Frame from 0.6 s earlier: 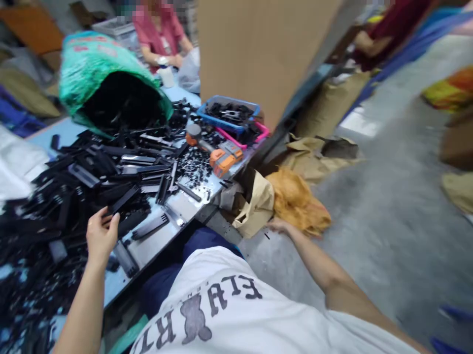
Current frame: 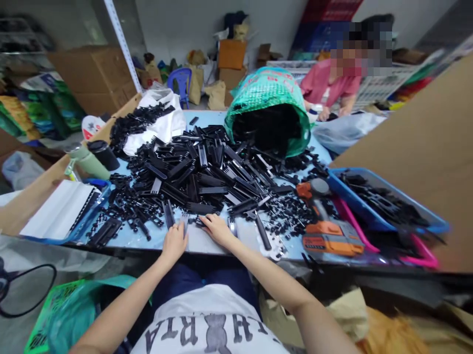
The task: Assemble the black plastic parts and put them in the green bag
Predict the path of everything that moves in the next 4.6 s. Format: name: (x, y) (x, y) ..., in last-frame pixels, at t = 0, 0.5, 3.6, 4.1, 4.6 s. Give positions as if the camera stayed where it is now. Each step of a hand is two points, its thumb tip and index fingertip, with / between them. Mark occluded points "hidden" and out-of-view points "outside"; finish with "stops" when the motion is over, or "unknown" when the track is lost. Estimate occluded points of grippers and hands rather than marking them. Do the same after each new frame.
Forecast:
left hand: (185, 234)/(182, 223) (182, 185)/(182, 176) unknown
right hand: (204, 228)/(200, 218) (189, 193)/(185, 190) outside outside (165, 249)/(172, 242)

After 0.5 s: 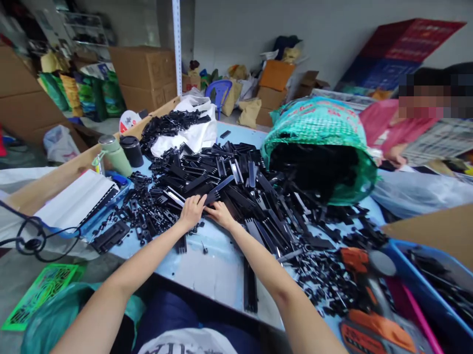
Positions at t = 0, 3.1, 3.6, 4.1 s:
right hand: (207, 215)/(203, 210) outside outside (170, 288)/(180, 278)

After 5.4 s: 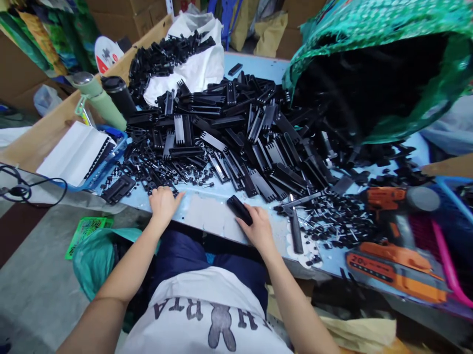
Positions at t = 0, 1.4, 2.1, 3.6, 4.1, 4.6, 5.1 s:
black pronged plastic plate: (239, 208) (241, 207) (236, 222) (215, 212) (228, 208) stops
narrow black plastic bar: (302, 201) (302, 201) (290, 208) (245, 225) (260, 230) stops
left hand: (182, 191)/(169, 192) (233, 208)/(239, 197) (230, 214)/(244, 206) (237, 228)/(237, 213) (213, 183)/(214, 181) (205, 198)/(208, 195) (214, 201)/(218, 197)
right hand: (239, 218)/(243, 205) (242, 217)/(245, 196) (290, 207)/(283, 194) (249, 228)/(253, 225) (277, 217)/(277, 212) (320, 213)/(320, 203) (334, 208)/(333, 201)

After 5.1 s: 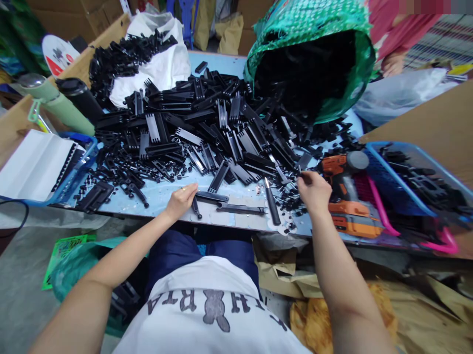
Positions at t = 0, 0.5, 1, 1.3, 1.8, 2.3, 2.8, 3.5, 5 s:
black pronged plastic plate: (211, 197) (211, 197) (222, 205) (223, 205) (221, 209) (234, 287) (216, 221) (218, 157) (208, 161)
narrow black plastic bar: (241, 209) (241, 209) (231, 209) (237, 209) (233, 217) hidden hidden hidden hidden
left hand: (196, 191)/(200, 188) (195, 195)/(198, 191) (220, 213)/(220, 199) (228, 213)/(227, 199) (221, 212)/(214, 205) (202, 271)/(220, 269) (219, 237)/(217, 208) (219, 163)/(215, 155) (202, 197)/(204, 186)
right hand: (297, 180)/(297, 174) (235, 196)/(234, 196) (234, 205)/(228, 201) (236, 215)/(230, 201) (233, 223)/(246, 215) (198, 282)/(203, 258) (217, 182)/(213, 169) (219, 151)/(225, 158) (212, 192)/(209, 181)

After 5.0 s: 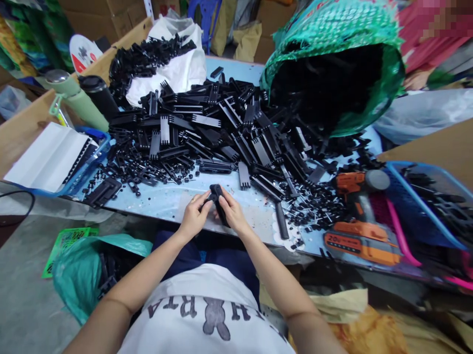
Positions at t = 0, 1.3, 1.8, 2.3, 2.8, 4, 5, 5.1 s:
black pronged plastic plate: (218, 201) (239, 207) (259, 236) (251, 227) hidden (243, 199) (230, 200) (231, 200)
left hand: (209, 202)/(211, 192) (220, 215)/(226, 230) (192, 218)/(178, 234) (227, 236)/(218, 241) (226, 228)/(232, 210) (137, 153)/(128, 151) (222, 203)/(226, 189) (223, 201)/(226, 187)
right hand: (220, 198)/(216, 186) (239, 223)/(240, 193) (265, 245)/(264, 223) (243, 228)/(240, 215) unknown

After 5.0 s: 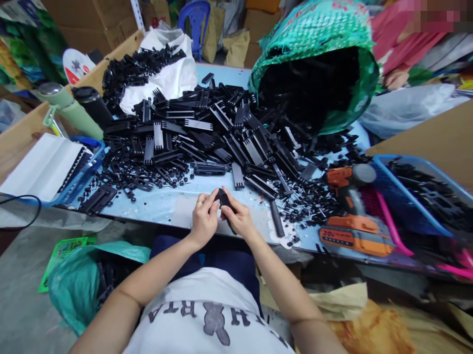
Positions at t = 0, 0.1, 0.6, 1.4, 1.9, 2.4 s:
black pronged plastic plate: (222, 200) (222, 199) (221, 207) (205, 210) (208, 210) (204, 211)
narrow black plastic bar: hidden hidden hidden (262, 183) (233, 231) (229, 220)
left hand: (215, 203)/(219, 189) (215, 201)/(218, 187) (209, 202)/(212, 187) (232, 206)/(229, 189) (236, 229)/(233, 204) (228, 227)/(223, 212)
right hand: (223, 207)/(222, 188) (221, 207)/(222, 187) (237, 183)/(236, 171) (261, 169)/(260, 170) (240, 232)/(244, 227) (235, 224)/(241, 220)

